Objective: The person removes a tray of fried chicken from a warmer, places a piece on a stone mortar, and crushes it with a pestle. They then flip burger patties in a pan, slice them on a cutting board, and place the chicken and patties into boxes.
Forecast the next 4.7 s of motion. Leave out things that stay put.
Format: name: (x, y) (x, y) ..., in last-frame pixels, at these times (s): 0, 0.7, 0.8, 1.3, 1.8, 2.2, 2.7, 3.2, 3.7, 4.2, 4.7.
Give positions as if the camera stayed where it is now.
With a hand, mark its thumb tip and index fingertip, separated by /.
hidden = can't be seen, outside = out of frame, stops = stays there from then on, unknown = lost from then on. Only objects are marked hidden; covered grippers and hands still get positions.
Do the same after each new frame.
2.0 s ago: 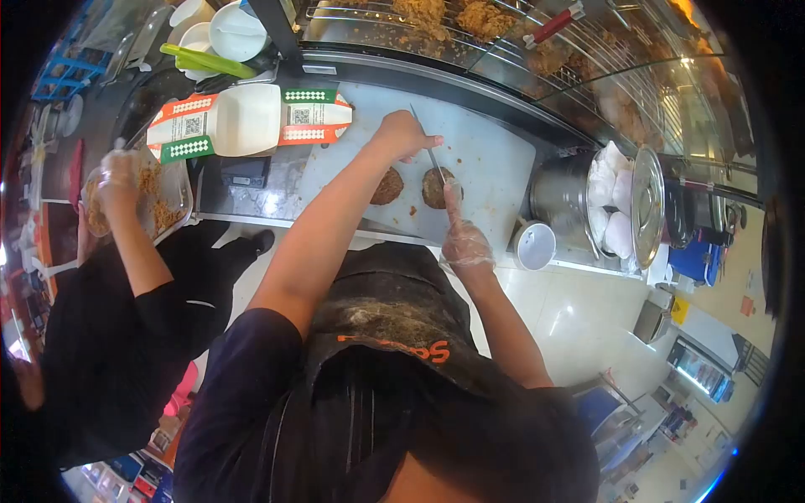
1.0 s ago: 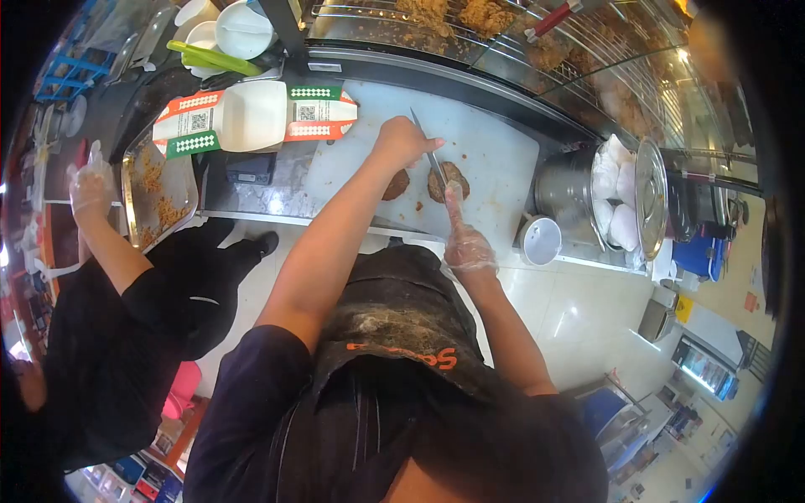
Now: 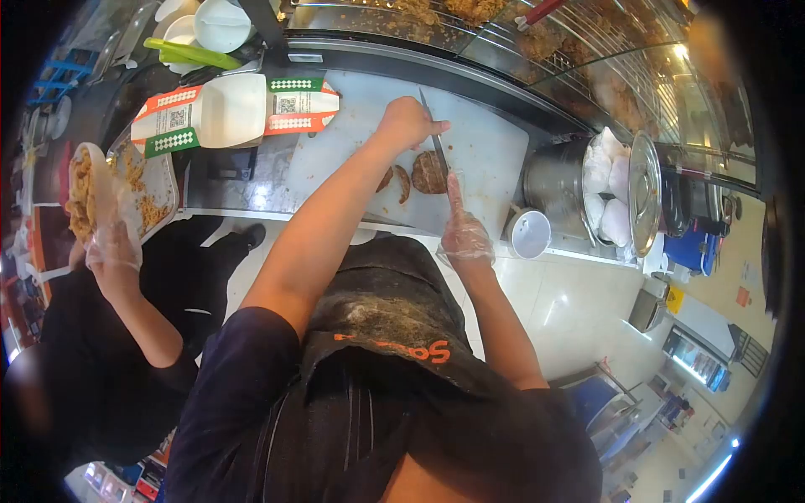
red-handled kitchen knife: (441, 156) (437, 151) (417, 153) (363, 168) (361, 160) (351, 166) (361, 160) (375, 154) (376, 151) (469, 180) (472, 170)
left hand: (450, 130)/(424, 139) (442, 117)/(414, 127) (422, 112)/(393, 124) (367, 130)/(342, 140) (371, 123)/(346, 135) (361, 132)/(333, 146) (377, 124)/(352, 131) (386, 121)/(356, 131) (385, 130)/(359, 117) (319, 130)/(298, 143) (280, 204)/(268, 211)
right hand: (456, 228)/(458, 177) (452, 217)/(450, 166) (439, 221)/(434, 167) (388, 230)/(380, 176) (384, 224)/(383, 171) (370, 233)/(367, 179) (380, 232)/(382, 178) (394, 223)/(393, 171) (389, 221)/(390, 165) (468, 223)/(472, 172) (440, 199)/(448, 155)

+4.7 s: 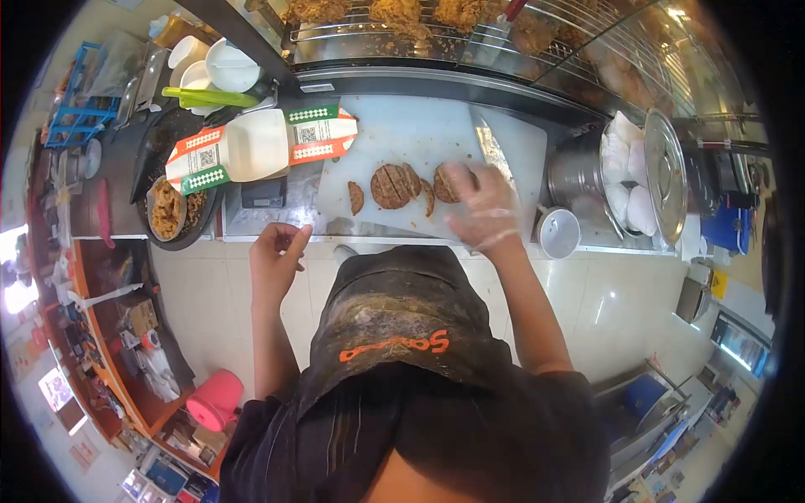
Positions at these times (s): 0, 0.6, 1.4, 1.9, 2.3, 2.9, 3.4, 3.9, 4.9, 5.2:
grilled burger patty: (449, 182) (467, 185) (233, 149) (247, 143) (254, 144) (252, 142) (248, 147) stops
orange and green takeaway box: (258, 145) (258, 145) (241, 147) (250, 145) (251, 143) (249, 143) (245, 148) stops
left hand: (308, 228)/(298, 235) (219, 217)/(214, 221) (213, 174)/(218, 178) (223, 165)/(221, 163) (229, 169)/(225, 165) (224, 175)/(224, 168) (221, 180)/(219, 171) stops
right hand: (462, 209)/(464, 164) (461, 175)/(465, 159) (234, 154)/(233, 132) (373, 196)/(390, 154) (374, 196)/(382, 171) (375, 192)/(388, 153) (450, 196)/(450, 172) (433, 187)/(436, 162) (429, 187)/(433, 168) (432, 188)/(436, 169)

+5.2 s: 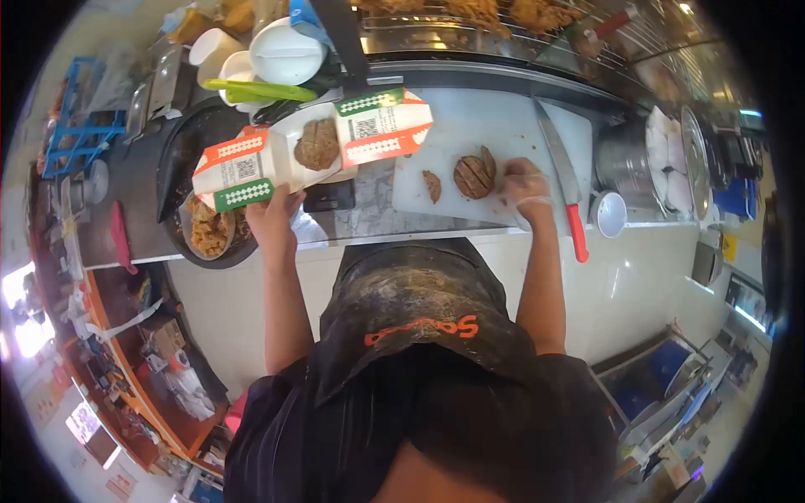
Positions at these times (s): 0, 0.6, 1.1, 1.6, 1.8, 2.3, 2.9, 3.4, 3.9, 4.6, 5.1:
grilled burger patty: (317, 145) (323, 149) (313, 146) (312, 147) (318, 148) (317, 148) (316, 150) (302, 164) (151, 236) (136, 218) (132, 227)
grilled burger patty: (474, 175) (474, 175) (474, 175) (474, 175) (474, 175) (474, 175) (474, 175) (463, 171) (443, 136) (362, 127) (381, 157)
orange and green takeaway box: (308, 147) (307, 152) (296, 150) (292, 154) (294, 156) (301, 154) (304, 158) (309, 165) (157, 236) (144, 218) (147, 224)
orange and green takeaway box: hidden hidden hidden hidden hidden hidden (257, 139) (257, 139) (257, 139) (332, 130) (346, 161)
thin patty slice: hidden hidden (301, 172) (314, 168) (327, 164) (307, 168) (295, 172) (275, 192) (186, 217) (118, 242) (122, 251)
left hand: (287, 186)/(279, 174) (288, 192)/(278, 179) (280, 192)/(274, 184) (281, 194)/(277, 188) (284, 192)/(279, 185) (283, 193)/(272, 183) (283, 198)/(272, 186) (276, 207)/(268, 198) (157, 277)/(153, 275) (139, 252)/(139, 250) (140, 252)/(139, 251)
right hand: (507, 179)/(509, 161) (416, 148)/(410, 128) (426, 186)/(430, 174) (506, 160)/(508, 153) (502, 168)/(497, 158) (428, 189)/(427, 179) (451, 172)/(460, 138) (460, 175)/(450, 158) (432, 121)/(442, 105) (389, 133)/(398, 127) (392, 178)/(407, 159)

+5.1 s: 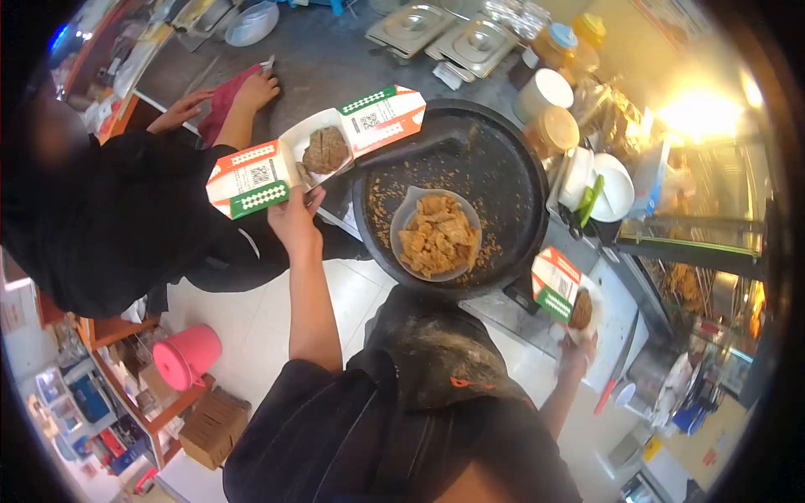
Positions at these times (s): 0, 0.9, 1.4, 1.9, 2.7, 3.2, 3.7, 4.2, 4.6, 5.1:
grilled burger patty: (326, 150) (276, 96) hidden hidden hidden hidden hidden hidden hidden hidden
grilled burger patty: (580, 308) (364, 107) (350, 107) (350, 107) hidden hidden hidden hidden hidden hidden
orange and green takeaway box: (317, 150) (290, 83) (290, 83) (290, 83) (290, 83) (290, 83) hidden hidden hidden hidden
orange and green takeaway box: (575, 303) (348, 116) (341, 121) (341, 121) (341, 121) (341, 121) hidden hidden hidden hidden
left hand: (302, 185)/(290, 176) (314, 236)/(316, 232) (328, 138)/(315, 129) (563, 300)/(559, 242) (464, 124)/(432, 102) (557, 353)/(552, 338) outside outside outside outside
right hand: (582, 331)/(588, 319) (389, 94)/(389, 87) (377, 106)/(385, 90) (586, 236)/(621, 212) (701, 341)/(712, 348) (693, 298)/(704, 292) (461, 437)/(467, 424) outside outside outside

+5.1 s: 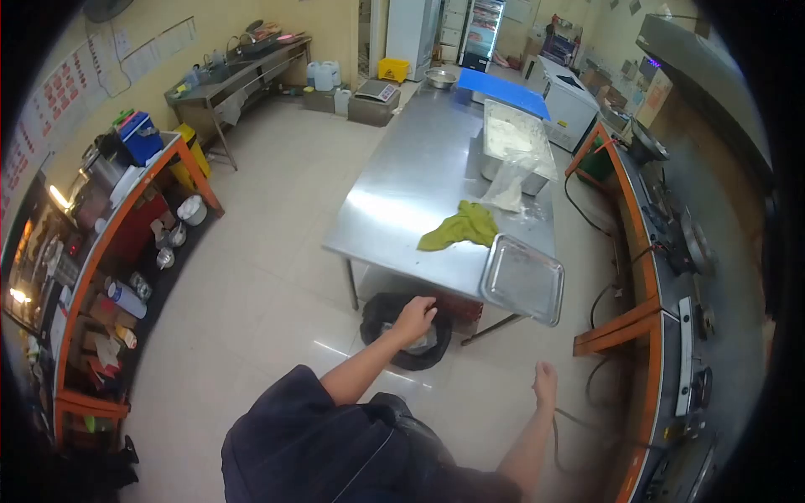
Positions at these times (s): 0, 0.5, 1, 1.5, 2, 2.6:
rectangular steel tray: (522, 279) (532, 283) (640, 257) (664, 286) stops
left hand: (435, 308)/(433, 298) (478, 274)/(468, 271) (621, 229)/(614, 227) (663, 250)/(659, 251) (654, 235)/(650, 238) (618, 187)/(615, 190)
right hand: (541, 359)/(543, 357) (548, 294)/(546, 294) (644, 287)/(643, 287) (662, 299)/(661, 300) (652, 272)/(649, 274) (647, 257)/(642, 259)

